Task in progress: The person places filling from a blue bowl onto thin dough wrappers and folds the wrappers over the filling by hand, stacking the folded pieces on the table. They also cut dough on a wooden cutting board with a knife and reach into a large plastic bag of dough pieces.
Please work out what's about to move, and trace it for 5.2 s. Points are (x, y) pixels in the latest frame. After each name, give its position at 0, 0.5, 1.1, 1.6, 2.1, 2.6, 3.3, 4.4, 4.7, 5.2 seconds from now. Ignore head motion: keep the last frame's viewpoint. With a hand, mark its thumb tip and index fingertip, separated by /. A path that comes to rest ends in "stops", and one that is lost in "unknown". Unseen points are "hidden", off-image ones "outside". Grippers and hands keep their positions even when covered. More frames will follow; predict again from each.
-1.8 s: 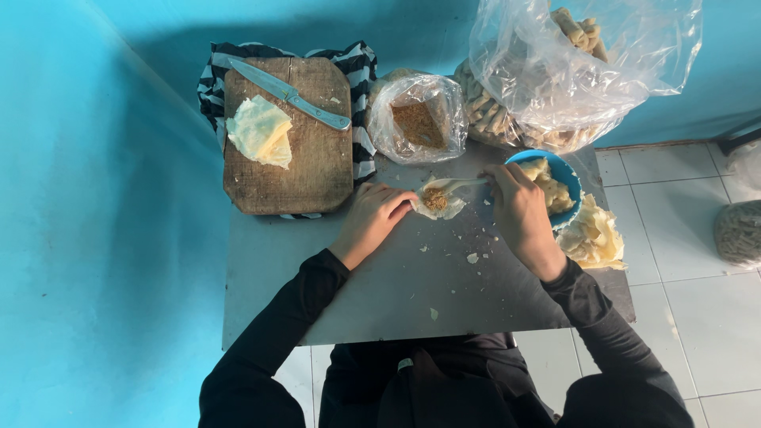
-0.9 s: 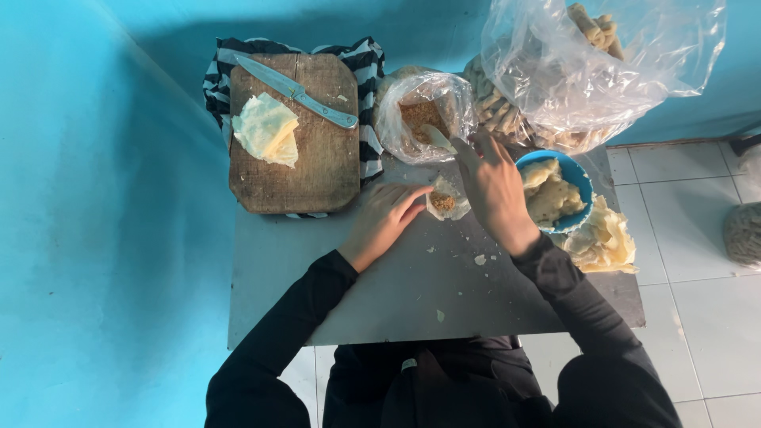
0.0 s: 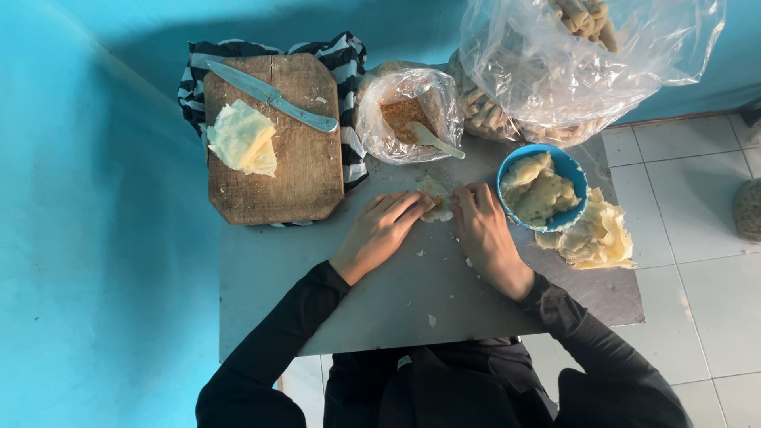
small dough wrapper with filling: (436, 202) (438, 199) (435, 198) (435, 200) (433, 196) (430, 191) (430, 192) (430, 190) (427, 188) (424, 184)
left hand: (410, 220)/(427, 201) (404, 229)/(426, 207) (410, 230)/(429, 207) (411, 226)/(427, 207) (430, 224)/(422, 209) (427, 199)/(423, 194) (419, 213)/(422, 200) (416, 209)/(421, 195) (425, 199)/(418, 188) (420, 187)/(416, 182)
right hand: (454, 208)/(456, 193) (451, 202)/(458, 181) (445, 223)/(448, 198) (469, 240)/(442, 220) (451, 214)/(447, 200) (445, 206)/(440, 193) (445, 211)/(438, 194) (442, 201)/(436, 188) (433, 196)/(435, 184) (440, 196)/(433, 183)

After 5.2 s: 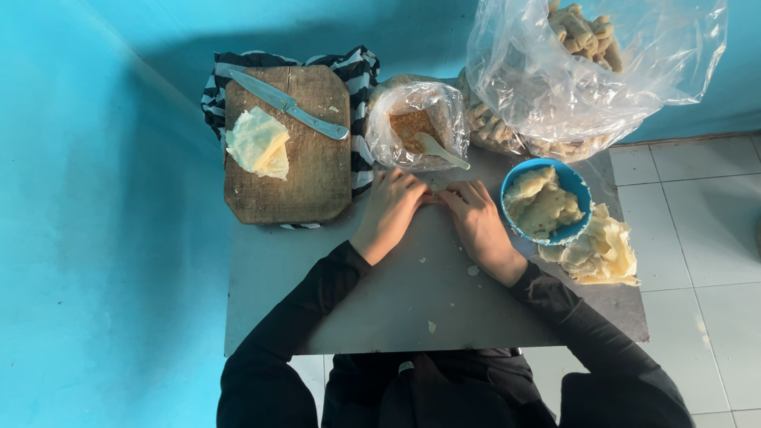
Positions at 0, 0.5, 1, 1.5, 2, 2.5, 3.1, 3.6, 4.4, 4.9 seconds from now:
left hand: (428, 196)/(424, 192) (420, 202)/(424, 196) (413, 195)/(420, 186) (415, 193)/(423, 177) (411, 192)/(427, 173) (409, 194)/(426, 172) (400, 212)/(417, 199) (399, 219)/(414, 206) (392, 222)/(405, 210) (434, 216)/(436, 214)
right hand: (448, 206)/(441, 193) (442, 204)/(440, 191) (446, 197)/(433, 183) (435, 192)/(433, 171) (437, 190)/(435, 180) (438, 199)/(436, 180) (441, 204)/(437, 187) (447, 253)/(447, 241) (632, 59)/(635, 36) (439, 154)/(424, 141)

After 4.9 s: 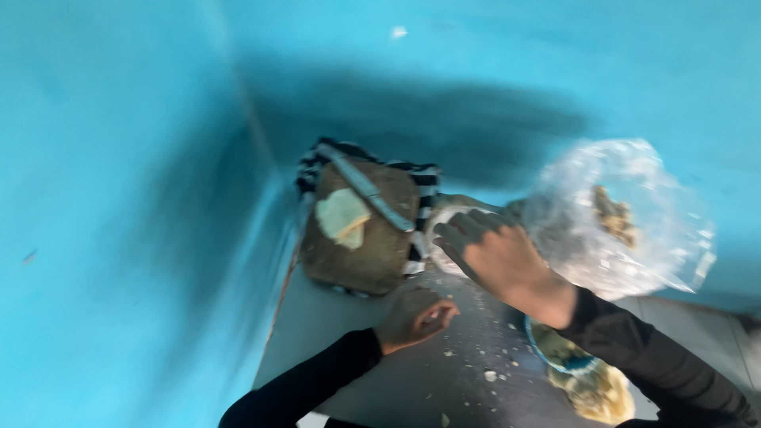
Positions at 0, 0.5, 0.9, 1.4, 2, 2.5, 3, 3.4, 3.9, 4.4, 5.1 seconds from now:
stack of yellow dough wrappers: (342, 216) (342, 216) (342, 216) (342, 216) (342, 216) (342, 216) (342, 216) (341, 212) (352, 201) (376, 203) (377, 193)
left hand: (451, 312)/(453, 311) (468, 308)/(471, 301) (472, 309)/(475, 304) (471, 308)/(474, 304) (472, 307)/(474, 301) (472, 307)/(474, 301) (472, 307)/(474, 302) (472, 307)/(474, 302) (473, 306)/(474, 301) (469, 305)/(469, 301) (357, 196)/(366, 180)
right hand: (472, 260)/(463, 246) (356, 230)/(342, 210) (340, 226)/(332, 212) (350, 218)/(349, 210) (353, 214)/(349, 208) (354, 200)/(353, 193) (354, 214)/(346, 204) (362, 210)/(331, 216) (370, 197)/(340, 194) (398, 207)/(350, 192) (383, 192)/(366, 151)

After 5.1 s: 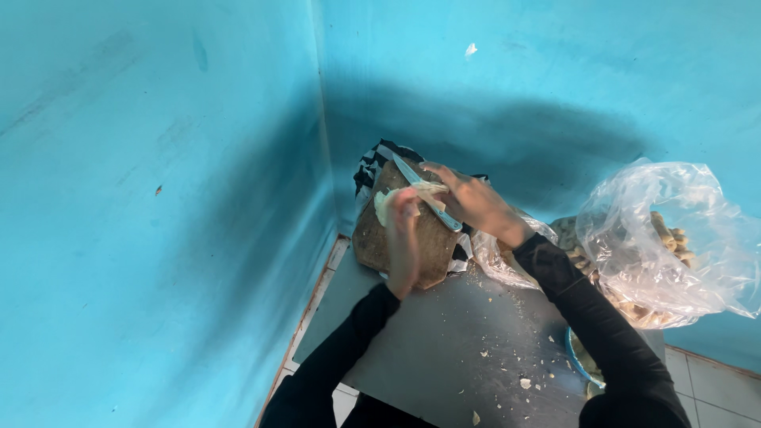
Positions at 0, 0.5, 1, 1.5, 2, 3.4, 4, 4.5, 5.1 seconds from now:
stack of yellow dough wrappers: (429, 193) (450, 200) (502, 296) (545, 309) (538, 278) (542, 249) (544, 243) (539, 244) (557, 256)
left hand: (409, 196)/(418, 183) (392, 199)/(386, 181) (456, 276)/(520, 259) (504, 291)/(573, 269) (500, 275)/(554, 242) (519, 237)/(556, 217) (518, 232)/(553, 214) (520, 232)/(552, 213) (554, 241)/(568, 215)
right hand: (430, 197)/(420, 157) (457, 204)/(459, 160) (532, 350)/(527, 319) (523, 343)/(572, 308) (522, 319)/(553, 295) (590, 261)/(588, 250) (532, 271)/(547, 254) (538, 273)/(549, 261) (625, 265)/(626, 259)

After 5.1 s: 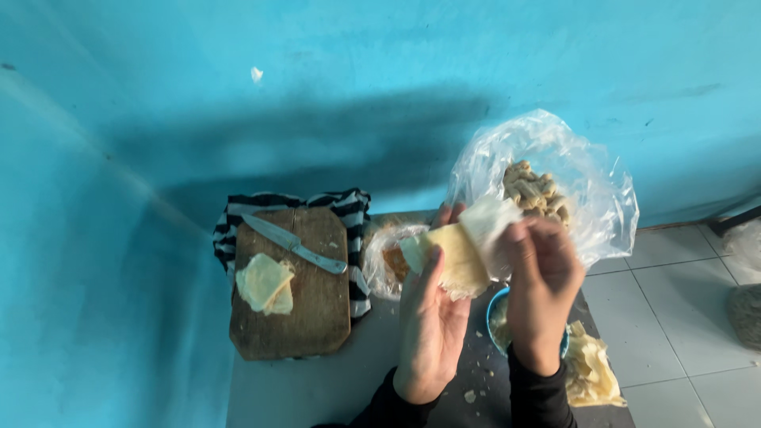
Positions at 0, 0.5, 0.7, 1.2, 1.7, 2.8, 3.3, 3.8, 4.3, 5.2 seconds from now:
stack of yellow dough wrappers: (449, 259) (268, 290) (200, 336) (224, 312) (235, 306) (422, 265) (423, 272) (426, 265) (431, 268) (423, 274)
thin translucent dough wrapper: (489, 226) (446, 256) (409, 320) (419, 320) (433, 325) (399, 400) stops
left hand: (436, 252)/(445, 207) (246, 306)/(222, 268) (167, 370)/(117, 323) (192, 345)/(151, 288) (193, 340)/(187, 273) (389, 302)/(407, 202) (405, 314)/(423, 216) (415, 308)/(430, 206) (428, 308)/(433, 199) (405, 305)/(415, 197)
right hand: (516, 232)/(516, 224) (483, 250)/(477, 230) (425, 308)/(412, 291) (438, 339)/(428, 323) (445, 363)/(428, 338) (436, 295)/(451, 257) (440, 294)/(455, 271) (454, 288)/(452, 270) (459, 283)/(463, 266) (468, 246)/(469, 235)

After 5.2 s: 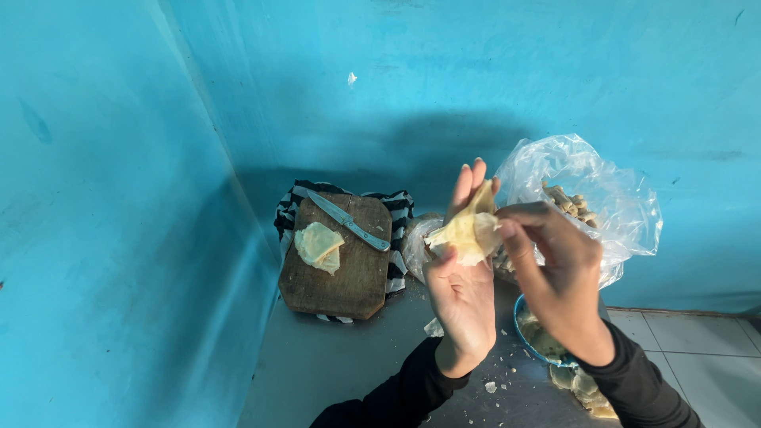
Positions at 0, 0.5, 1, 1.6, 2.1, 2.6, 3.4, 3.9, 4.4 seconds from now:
stack of yellow dough wrappers: (467, 228) (459, 225) (457, 227) (382, 226) (299, 240) (310, 236) (326, 233) (400, 223) (462, 235)
thin translucent dough wrapper: (485, 232) (481, 232) (484, 227) (503, 234) (469, 328) (450, 338) (456, 343) (465, 334) hidden
left hand: (452, 243)/(467, 171) (448, 229)/(463, 169) (441, 229)/(463, 175) (348, 241)/(352, 186) (257, 259)/(250, 199) (268, 249)/(261, 193) (286, 245)/(280, 189) (343, 240)/(374, 171) (403, 241)/(461, 173)
right hand: (506, 226)/(507, 217) (490, 232)/(493, 213) (501, 216)/(500, 207) (529, 219)/(521, 213) (476, 324)/(469, 315) (466, 365)/(446, 336) (456, 381)/(444, 354) (458, 382)/(454, 355) (495, 293)/(507, 274)

